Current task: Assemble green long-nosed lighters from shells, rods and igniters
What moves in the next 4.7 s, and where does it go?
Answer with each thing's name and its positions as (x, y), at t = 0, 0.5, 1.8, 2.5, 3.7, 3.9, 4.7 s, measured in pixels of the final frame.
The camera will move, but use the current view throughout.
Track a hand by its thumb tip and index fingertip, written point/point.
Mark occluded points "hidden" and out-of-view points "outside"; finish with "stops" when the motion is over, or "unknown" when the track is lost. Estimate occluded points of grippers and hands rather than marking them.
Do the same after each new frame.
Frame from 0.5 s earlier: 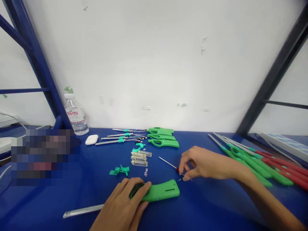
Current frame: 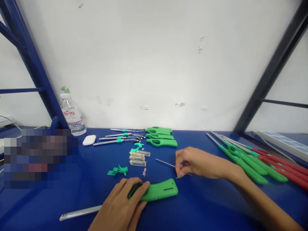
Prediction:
red-handled screwdriver: (173, 166) (173, 166) (173, 166) (173, 166) (176, 159) (176, 161) (180, 161)
right hand: (179, 178)/(179, 178) (174, 185)/(176, 184) (172, 185)/(174, 184) (171, 169)/(175, 164) (169, 151)/(174, 157) (168, 152)/(173, 158) (171, 148)/(175, 158)

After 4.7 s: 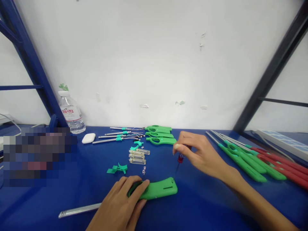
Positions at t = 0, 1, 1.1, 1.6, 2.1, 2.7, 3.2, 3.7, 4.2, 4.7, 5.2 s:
assembled green long-nosed lighter: (149, 191) (149, 191) (149, 191) (149, 191) (149, 191) (149, 191) (149, 191) (149, 191) (149, 191) (149, 191) (171, 182)
red-handled screwdriver: (180, 160) (188, 161) (189, 161) (182, 166) (181, 168) (176, 165) (179, 165) (180, 166) (178, 165) (187, 152) (212, 113)
left hand: (138, 197)/(150, 182) (138, 197)/(150, 182) (138, 196)/(150, 181) (138, 198)/(151, 181) (138, 197)/(151, 181) (138, 196)/(150, 181) (138, 198)/(150, 181) (138, 197)/(150, 181) (138, 197)/(151, 181) (138, 197)/(150, 183) (155, 183)/(177, 171)
right hand: (171, 146)/(175, 157) (175, 178)/(193, 160) (175, 179)/(193, 160) (174, 166)/(182, 166) (175, 168)/(187, 164) (177, 146)/(172, 164) (178, 152)/(173, 160) (174, 162)/(184, 156) (172, 156)/(181, 158) (186, 130)/(192, 140) (223, 103)/(209, 111)

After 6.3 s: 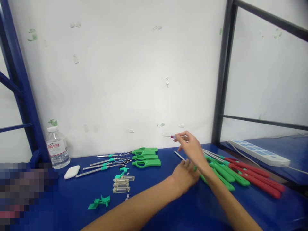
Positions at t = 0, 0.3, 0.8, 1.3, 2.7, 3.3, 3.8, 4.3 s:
assembled green long-nosed lighter: (201, 176) (207, 179) stops
red-handled screwdriver: (174, 137) (168, 149) (165, 172) stops
green lighter shell half, open side up: (147, 163) (147, 163) (148, 165) (148, 166) (144, 211) (144, 215) stops
green lighter shell cover half: (146, 157) (146, 157) (146, 157) (146, 157) (146, 157) (154, 162) (150, 170) (146, 172)
metal rod with teal collar and wires: (103, 169) (103, 169) (104, 167) (106, 166) (112, 152) (115, 150) stops
left hand: (196, 182)/(196, 173) (155, 170)/(156, 162) unknown
right hand: (174, 135)/(176, 133) (167, 150)/(169, 145) (158, 166)/(158, 160) (154, 172)/(153, 164) (152, 211)/(148, 198) (157, 165)/(160, 163) (154, 174)/(156, 169) (148, 229)/(143, 205)

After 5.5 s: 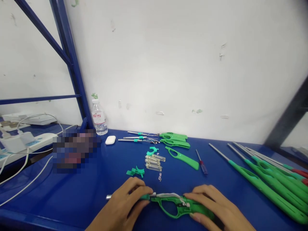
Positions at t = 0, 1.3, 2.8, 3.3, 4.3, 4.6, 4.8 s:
green lighter shell half, open side up: (182, 207) (182, 207) (181, 211) (184, 213) stops
metal rod with teal collar and wires: (147, 196) (151, 197) (150, 200) stops
teal plastic trigger: (131, 172) (131, 172) (132, 168) (182, 211) (179, 209) stops
left hand: (144, 197)/(155, 194) (143, 198)/(158, 199) (134, 170)/(133, 168) (172, 206)/(181, 208) (163, 201)/(177, 207) (161, 200)/(171, 206) (159, 199)/(173, 201)
right hand: (189, 213)/(180, 198) (191, 211)/(182, 200) (193, 212)/(190, 216) (193, 213)/(190, 217) (195, 212)/(190, 214) (194, 211)/(189, 213) (196, 212)/(191, 213)

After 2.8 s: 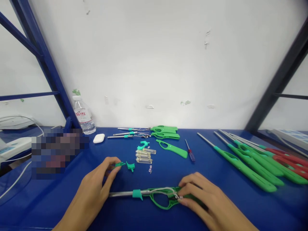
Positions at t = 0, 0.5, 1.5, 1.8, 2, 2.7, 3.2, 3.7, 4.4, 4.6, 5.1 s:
teal plastic trigger: (120, 164) (168, 199) (166, 198) (166, 198) (166, 196) (168, 195) stops
left hand: (121, 167)/(121, 164) (159, 196)/(168, 197) (151, 192)/(165, 196) (150, 191)/(160, 196) (148, 191)/(162, 190) (146, 189)/(164, 189) (150, 191)/(165, 190) (162, 197)/(168, 191) (162, 199)/(168, 193) stops

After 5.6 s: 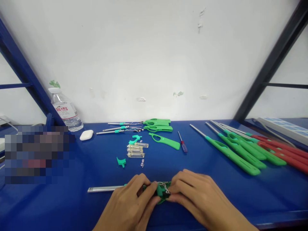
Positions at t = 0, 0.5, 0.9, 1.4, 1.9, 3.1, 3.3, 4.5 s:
green lighter shell half, open side up: (166, 194) (166, 194) (166, 194) (165, 194) (166, 194) (170, 188) (170, 188) (170, 191)
teal plastic trigger: (160, 191) (160, 190) (161, 191) (161, 191) (160, 190) (164, 185) (164, 185) (164, 189)
left hand: (154, 193)/(160, 189) (153, 194)/(159, 188) (153, 194)/(160, 189) (153, 195)/(159, 188) (153, 194)/(159, 188) (139, 184)/(153, 177) (139, 183)/(153, 179) (145, 186)/(154, 187)
right hand: (168, 195)/(172, 198) (171, 193)/(168, 198) (171, 194)/(168, 199) (172, 194)/(171, 199) (172, 194)/(170, 198) (177, 182)/(177, 192) (178, 180)/(178, 191) (176, 185)/(164, 181)

